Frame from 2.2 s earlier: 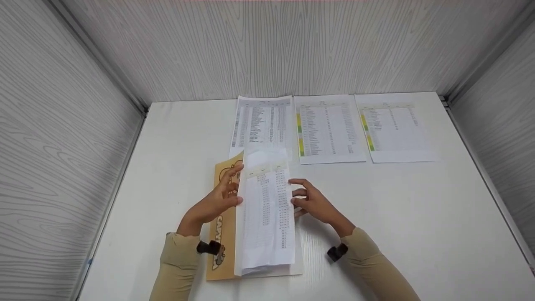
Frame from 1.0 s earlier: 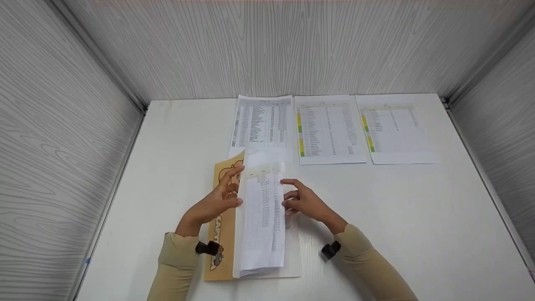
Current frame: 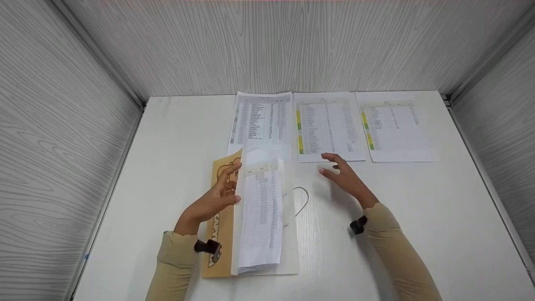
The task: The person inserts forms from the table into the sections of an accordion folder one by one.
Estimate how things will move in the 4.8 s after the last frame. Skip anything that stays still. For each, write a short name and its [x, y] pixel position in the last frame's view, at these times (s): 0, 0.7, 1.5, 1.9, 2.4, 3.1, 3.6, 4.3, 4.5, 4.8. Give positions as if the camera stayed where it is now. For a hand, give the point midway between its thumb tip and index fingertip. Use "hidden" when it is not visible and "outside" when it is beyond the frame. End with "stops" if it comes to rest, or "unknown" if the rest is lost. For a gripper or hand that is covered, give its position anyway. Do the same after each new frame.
long-list form with yellow-green stripe: [329, 126] [329, 126] [326, 147] [326, 165] [328, 174] [332, 173] [333, 173] [334, 175] [335, 176] [339, 179]
right hand: [317, 159] [329, 162] [331, 186] [336, 206] [343, 196] [349, 164] [348, 165] [352, 167] [355, 168] [359, 170]

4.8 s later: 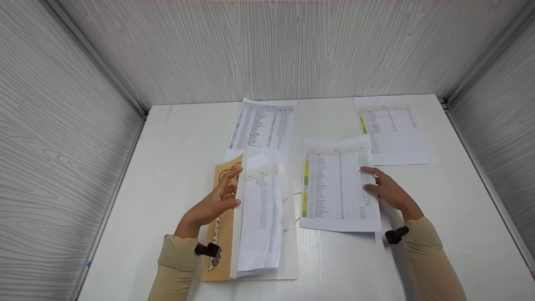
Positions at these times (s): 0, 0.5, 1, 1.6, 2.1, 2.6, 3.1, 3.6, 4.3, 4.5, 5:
long-list form with yellow-green stripe: [339, 182] [355, 183] [361, 165] [342, 160] [340, 159] [328, 168] [350, 160] [339, 161] [333, 166] [325, 173] [313, 199]
right hand: [358, 173] [376, 174] [385, 161] [363, 156] [363, 156] [352, 163] [370, 159] [362, 159] [355, 164] [346, 169] [330, 188]

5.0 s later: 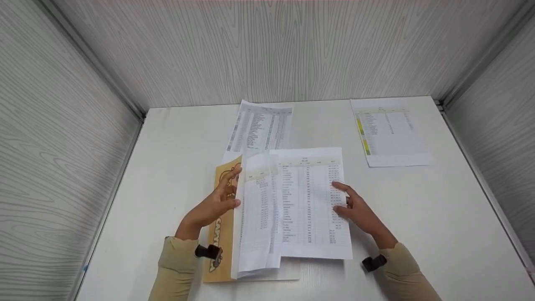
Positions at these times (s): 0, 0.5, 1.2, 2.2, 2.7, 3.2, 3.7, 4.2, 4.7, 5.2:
long-list form with yellow-green stripe: [311, 202] [306, 212] [292, 214] [281, 216] [279, 215] [276, 214] [274, 213] [274, 213] [274, 213] hidden
right hand: [328, 191] [325, 201] [310, 202] [299, 197] [296, 194] [287, 194] [293, 191] [333, 168] [358, 161] [363, 165]

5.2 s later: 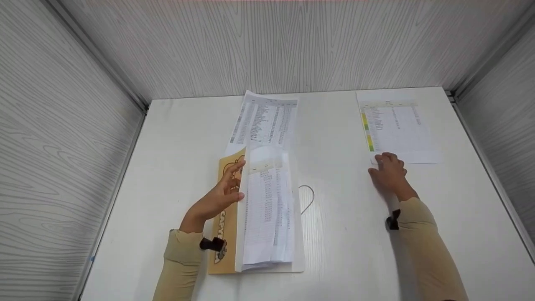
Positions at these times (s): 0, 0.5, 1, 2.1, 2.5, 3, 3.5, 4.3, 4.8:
short-list form with yellow-green stripe: [397, 127] [386, 145] [379, 154] [365, 172] [363, 174] [362, 174] [364, 177] [359, 182] [369, 181]
right hand: [369, 159] [360, 180] [372, 169] [378, 170] [379, 169] [380, 166] [383, 164] [381, 171] [393, 172]

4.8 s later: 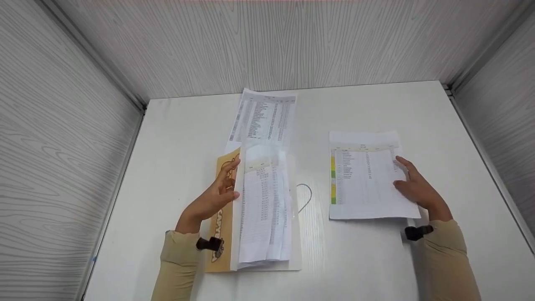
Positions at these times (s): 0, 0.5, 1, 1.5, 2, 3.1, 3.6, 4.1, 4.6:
short-list form with yellow-green stripe: [369, 175] [371, 158] [343, 152] [332, 158] [323, 171] [316, 200] [304, 199] [296, 203] [289, 204]
right hand: [392, 165] [397, 153] [369, 151] [355, 155] [347, 166] [337, 189] [320, 187] [312, 184] [300, 186]

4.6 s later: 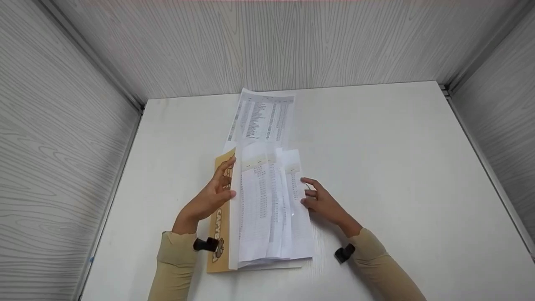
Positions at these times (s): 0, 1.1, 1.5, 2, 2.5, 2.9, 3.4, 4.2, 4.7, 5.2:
printed form with gray table: [260, 121] [260, 121] [260, 121] [260, 121] [260, 121] [260, 121] [261, 119] [276, 122] [316, 128] [334, 156]
right hand: [298, 186] [291, 187] [289, 186] [297, 161] [295, 150] [289, 143] [284, 138] [302, 134] [344, 141] [367, 169]

